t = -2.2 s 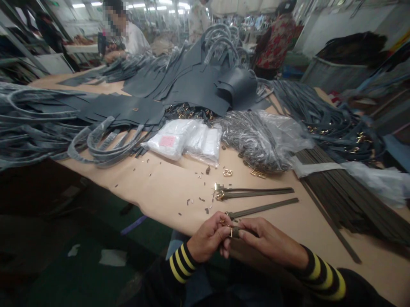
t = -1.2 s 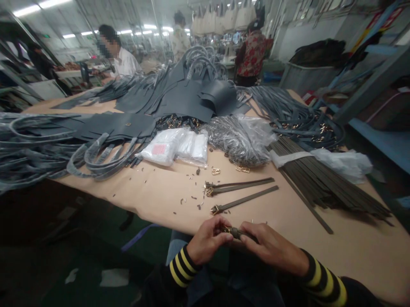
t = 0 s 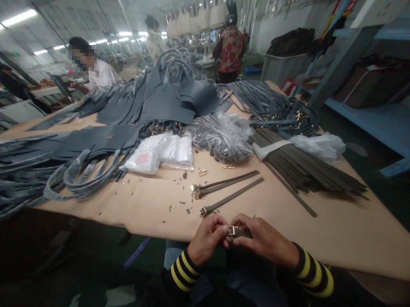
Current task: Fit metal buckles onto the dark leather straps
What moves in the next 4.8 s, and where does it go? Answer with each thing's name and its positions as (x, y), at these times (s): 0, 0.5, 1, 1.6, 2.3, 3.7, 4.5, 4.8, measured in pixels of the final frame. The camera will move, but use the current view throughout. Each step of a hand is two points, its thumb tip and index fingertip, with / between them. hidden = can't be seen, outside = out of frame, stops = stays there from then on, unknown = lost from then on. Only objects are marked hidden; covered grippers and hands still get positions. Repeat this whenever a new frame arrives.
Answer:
dark leather strap with gold buckle: (241, 231) (243, 232) (241, 227) (230, 224) (236, 220) (203, 203) (213, 205) (212, 206)
left hand: (231, 225)/(227, 229) (228, 230)/(231, 236) (232, 232)/(230, 227) (227, 223)/(222, 223) (218, 222)/(219, 221) (187, 210)/(190, 216) (192, 220)/(192, 231) (192, 220)/(192, 229)
right hand: (234, 241)/(232, 233) (241, 236)/(237, 239) (236, 231)/(232, 228) (227, 230)/(222, 227) (226, 221)/(226, 225) (183, 179)/(182, 182) (253, 188)/(247, 189) (244, 185)/(237, 187)

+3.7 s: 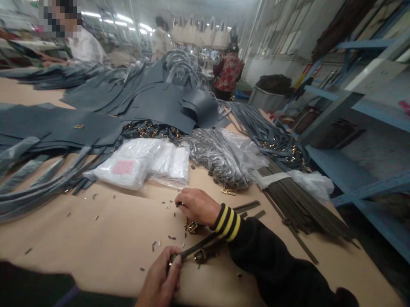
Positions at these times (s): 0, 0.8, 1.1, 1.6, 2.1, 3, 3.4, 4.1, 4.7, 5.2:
dark leather strap with gold buckle: (204, 243) (219, 250) (216, 249) (213, 238) outside outside outside outside outside (252, 274)
left hand: (183, 255)/(183, 262) (193, 280)/(188, 292) (194, 280)/(188, 288) (190, 280)/(188, 276) outside outside outside outside outside (210, 300)/outside
right hand: (180, 206)/(178, 209) (264, 227)/(254, 227) (251, 220)/(242, 221) (251, 229)/(238, 224) outside outside outside outside (274, 299)/(280, 304) (289, 262)/(291, 261)

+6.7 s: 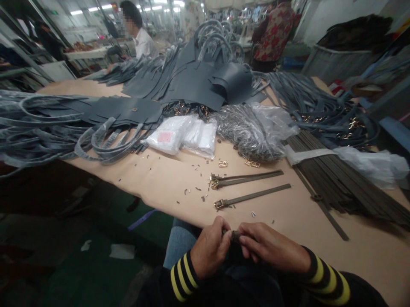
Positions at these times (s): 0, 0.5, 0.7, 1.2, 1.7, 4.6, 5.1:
dark leather strap with gold buckle: (236, 236) (236, 240) (235, 236) (236, 208) (235, 191) hidden hidden
dark leather strap with slot: (322, 206) (322, 206) (322, 206) (322, 206) (322, 206) (293, 168) (312, 201)
left hand: (229, 232)/(230, 235) (232, 231)/(233, 238) (232, 228)/(235, 235) (234, 211)/(235, 212) (222, 198)/(222, 189) unknown
right hand: (238, 238)/(243, 250) (237, 241)/(252, 253) (236, 239)/(245, 251) (238, 209)/(240, 220) (236, 201)/(230, 176) (295, 167)/(296, 169) (312, 202)/(307, 207)

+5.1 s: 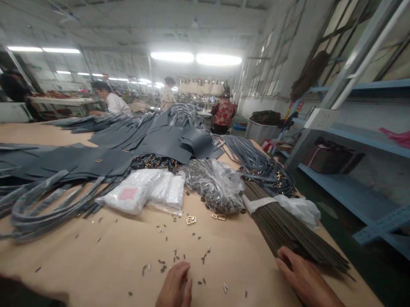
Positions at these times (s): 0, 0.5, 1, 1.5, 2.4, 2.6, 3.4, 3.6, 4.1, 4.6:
dark leather strap with slot: (277, 256) outside outside outside outside outside outside outside outside outside
right hand: (275, 260)/(273, 267) outside outside outside outside outside outside outside outside outside

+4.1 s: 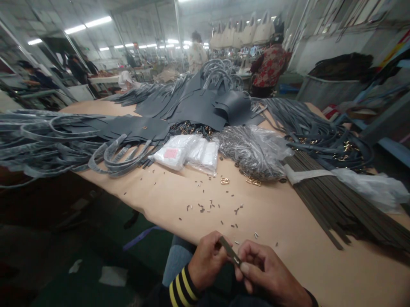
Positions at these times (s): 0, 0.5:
dark leather strap with slot: (231, 252) (230, 243)
left hand: (228, 246)/(230, 252) (224, 230)/(229, 239)
right hand: (238, 261)/(240, 263) (235, 251)/(238, 255)

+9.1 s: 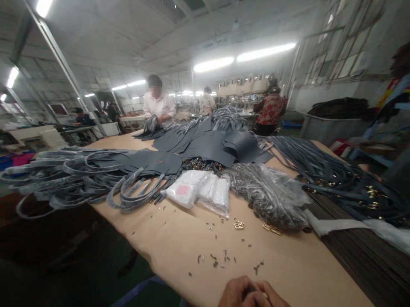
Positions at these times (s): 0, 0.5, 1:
dark leather strap with slot: hidden (266, 259) (275, 246)

